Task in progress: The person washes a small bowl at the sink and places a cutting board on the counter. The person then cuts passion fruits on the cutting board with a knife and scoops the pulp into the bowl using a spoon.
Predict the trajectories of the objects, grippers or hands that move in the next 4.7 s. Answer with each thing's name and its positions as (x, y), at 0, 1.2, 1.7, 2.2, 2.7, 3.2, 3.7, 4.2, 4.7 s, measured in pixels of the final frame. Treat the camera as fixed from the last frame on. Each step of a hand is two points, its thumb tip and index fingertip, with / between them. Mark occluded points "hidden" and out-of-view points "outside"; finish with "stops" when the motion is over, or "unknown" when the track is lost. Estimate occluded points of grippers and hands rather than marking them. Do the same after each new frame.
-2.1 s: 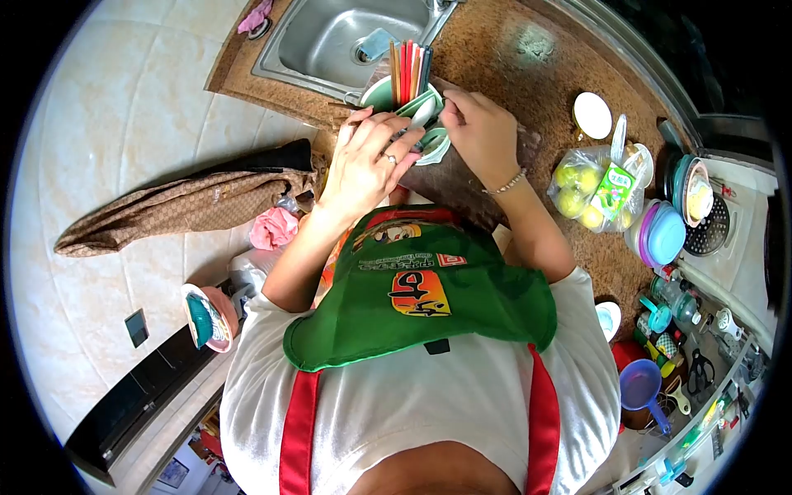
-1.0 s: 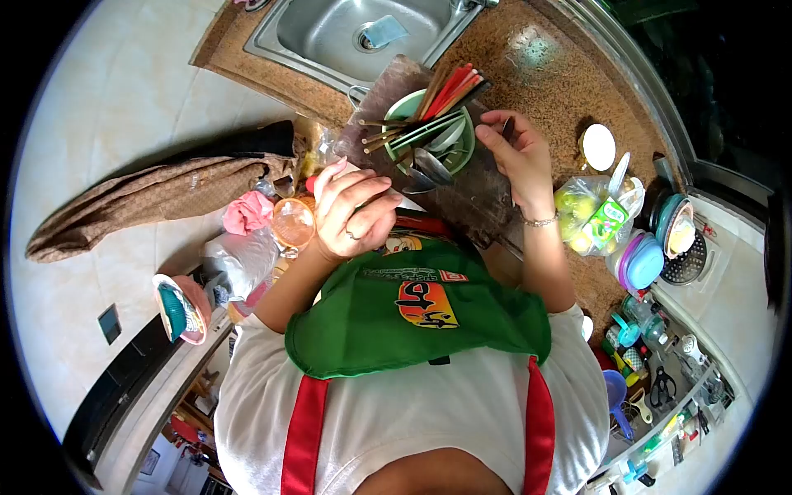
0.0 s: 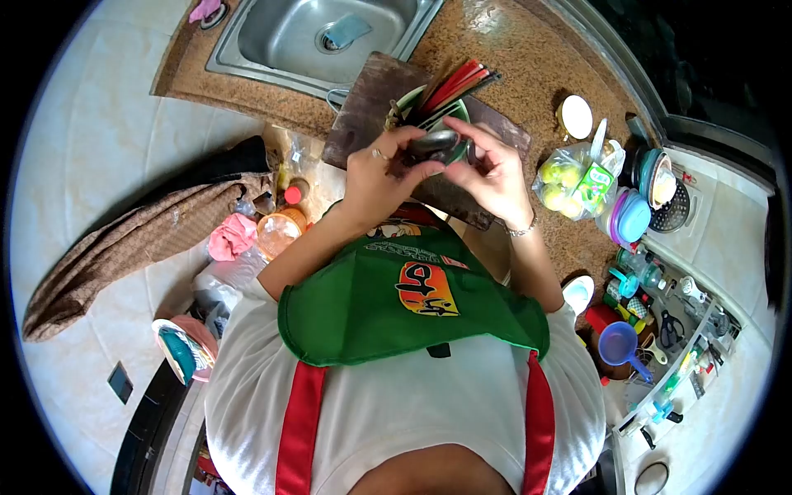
pale green utensil holder with chopsticks: (433, 126) (436, 137) (436, 137) (436, 137) (457, 145) (458, 152) (561, 139) (653, 111) (641, 128)
small long-handled metal spoon: hidden (397, 161) (379, 170) (376, 151) (365, 149) (357, 145) hidden hidden hidden
large round metal soup spoon: (434, 142) (439, 173) (460, 126) (438, 146) stops
left hand: (433, 170)/(417, 135) (396, 175)/(397, 152) (394, 174)/(386, 154) (388, 168)/(382, 149) (401, 146)/(402, 123) (394, 145)/(394, 126) (498, 109)/(497, 87) (645, 95)/(646, 88) (640, 116)/(637, 106)
right hand: (445, 168)/(450, 129) (458, 196)/(459, 162) (473, 144)/(476, 138) (457, 208)/(452, 175) (501, 155)/(491, 131) (493, 139)/(487, 125) (583, 171)/(585, 159) (604, 231)/(603, 221) (604, 252)/(604, 243)

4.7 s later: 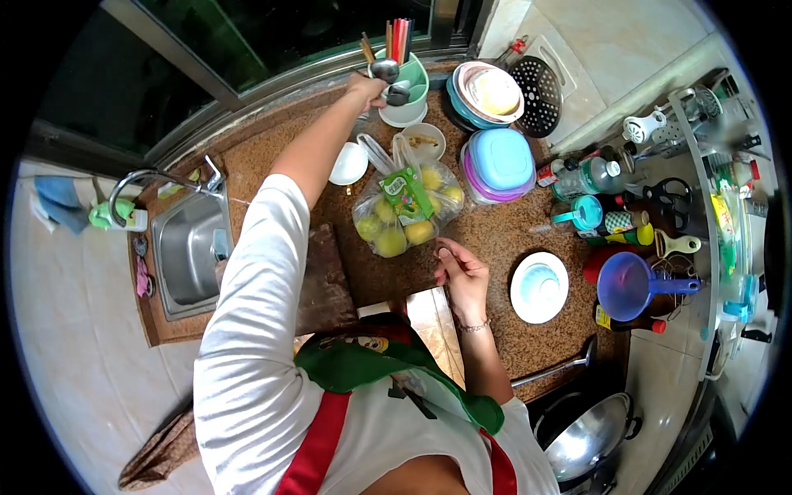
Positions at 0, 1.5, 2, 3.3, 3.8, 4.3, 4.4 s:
small long-handled metal spoon: hidden (180, 267) (164, 252) hidden hidden (155, 235) (155, 238)
left hand: (384, 86)/(379, 82) (171, 252)/(175, 246) (154, 237)/(157, 230) (138, 228)/(142, 226) (136, 229)/(140, 226) (139, 223)/(145, 223) (142, 223)/(147, 224)
right hand: (441, 252)/(439, 241) (207, 190)/(216, 188) (203, 159)/(215, 154) (142, 225)/(146, 234) (146, 226)/(152, 236) (149, 228)/(149, 234) (145, 233)/(144, 238)

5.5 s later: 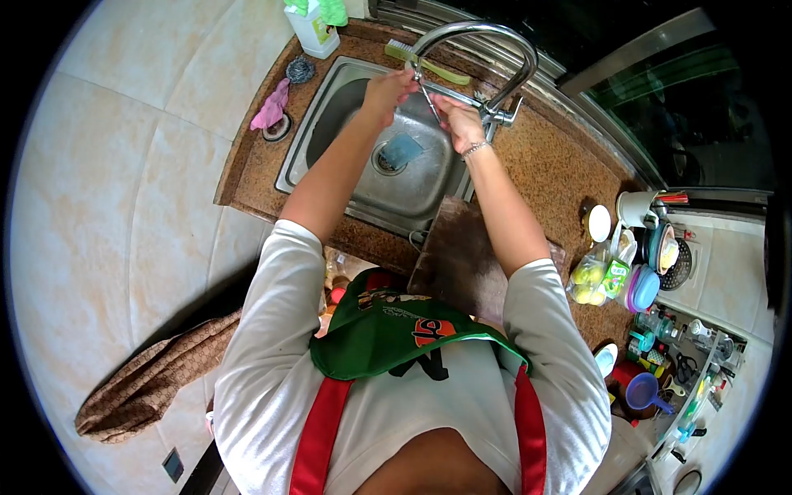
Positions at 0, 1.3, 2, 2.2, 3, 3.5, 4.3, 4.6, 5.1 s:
small long-handled metal spoon: (427, 97) (469, 140) (604, 266) (614, 289) (591, 237) (586, 236) (579, 236) (572, 234) (586, 235)
small yellow cup with white interior: (598, 223) (598, 223) (598, 223) (598, 222) (501, 157) (393, 152) (567, 219) (566, 223) (569, 216)
left hand: (411, 71)/(413, 74) (470, 122)/(468, 123) (583, 237)/(579, 231) (597, 247)/(585, 242) (487, 179)/(488, 188) (388, 176)/(388, 181) (557, 224)/(548, 232) stops
right hand: (432, 99)/(429, 98) (475, 171)/(482, 163) (614, 282)/(614, 280) (625, 310)/(626, 306) (610, 261)/(608, 255) (542, 165)/(546, 165) (606, 248)/(597, 249) (597, 247)/(591, 252) (614, 285)/(632, 290)

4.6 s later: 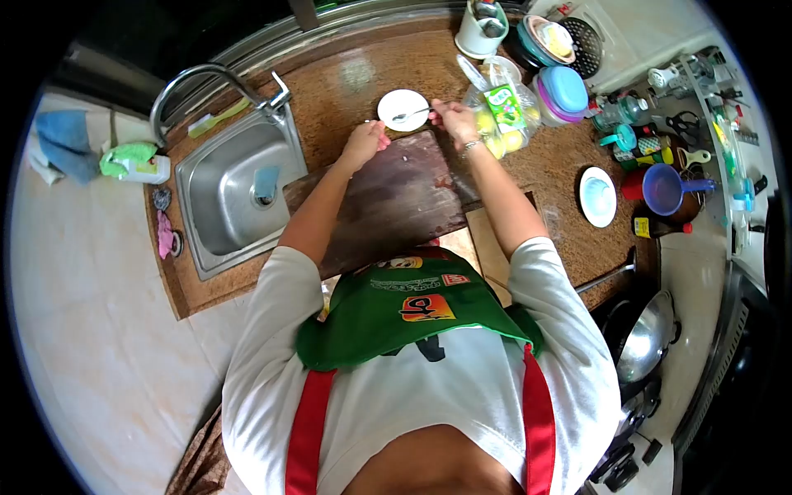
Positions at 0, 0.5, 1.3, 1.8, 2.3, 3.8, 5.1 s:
small long-handled metal spoon: (413, 113) (427, 101) stops
small green drink carton: (505, 108) (502, 100) (552, 152) (551, 170) stops
clear plastic bag of passion fruits: (505, 120) (505, 120) (505, 120) (501, 128) (506, 138) stops
left hand: (382, 122)/(386, 134) (390, 115)/(392, 126) (456, 110)/(448, 107) (496, 125)/(495, 121) (462, 145)/(462, 139) (465, 171)/(471, 117) (509, 126)/(506, 109)
right hand: (433, 100)/(434, 110) (501, 113)/(525, 99) (546, 161)/(562, 160) (526, 117)/(522, 108) (561, 139)/(558, 128) (539, 168)/(539, 125) (765, 216)/(764, 222)

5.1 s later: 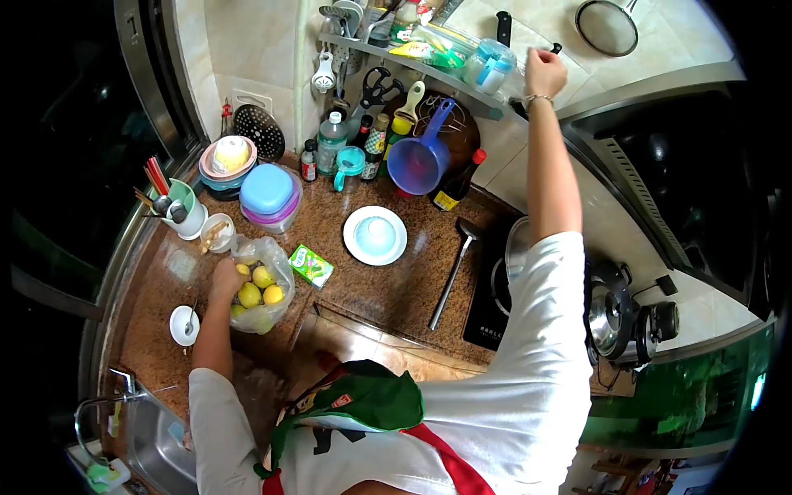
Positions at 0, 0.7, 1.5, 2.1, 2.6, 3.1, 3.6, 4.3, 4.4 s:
yellow passion fruit: (241, 270) (287, 215) (201, 373) (212, 398) (213, 396) stops
black-handled kitchen knife: (541, 68) (550, 48) (213, 264) (226, 381) (229, 394) (231, 392) stops
left hand: (248, 278)/(237, 266) (284, 208)/(289, 207) (214, 376)/(194, 364) (221, 398)/(204, 395) (223, 398)/(207, 395) stops
right hand: (531, 47)/(537, 53) (553, 38)/(561, 47) (242, 290)/(235, 270) (237, 389)/(234, 375) (248, 401)/(248, 391) (252, 400)/(257, 393) (246, 393)/(251, 387) (251, 392)/(256, 384) (250, 392)/(257, 384)

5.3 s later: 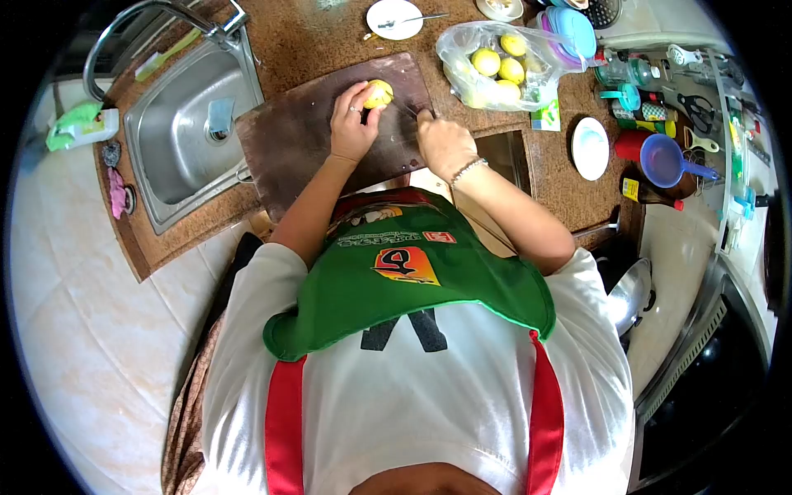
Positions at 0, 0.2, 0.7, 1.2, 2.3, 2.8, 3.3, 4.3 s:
yellow passion fruit: (377, 94) (376, 93) (372, 85) (370, 88) (361, 83) (357, 78) (339, 77) (346, 90)
black-handled kitchen knife: (407, 109) (409, 110) (406, 96) (400, 97) (397, 100) (391, 100) (384, 90) (374, 120)
left hand: (380, 103)/(373, 84) (378, 101)/(370, 84) (381, 94)/(365, 69) (382, 97)/(362, 75) (367, 97)/(351, 66) (367, 93)/(352, 69) (347, 93)/(332, 65) (345, 115)/(342, 74)
right hand: (428, 123)/(434, 124) (435, 134)/(438, 132) (429, 114)/(434, 117) (422, 121)/(425, 119) (420, 128)/(422, 125) (411, 125)/(414, 121) (400, 114)/(412, 109) (377, 75)/(366, 68)

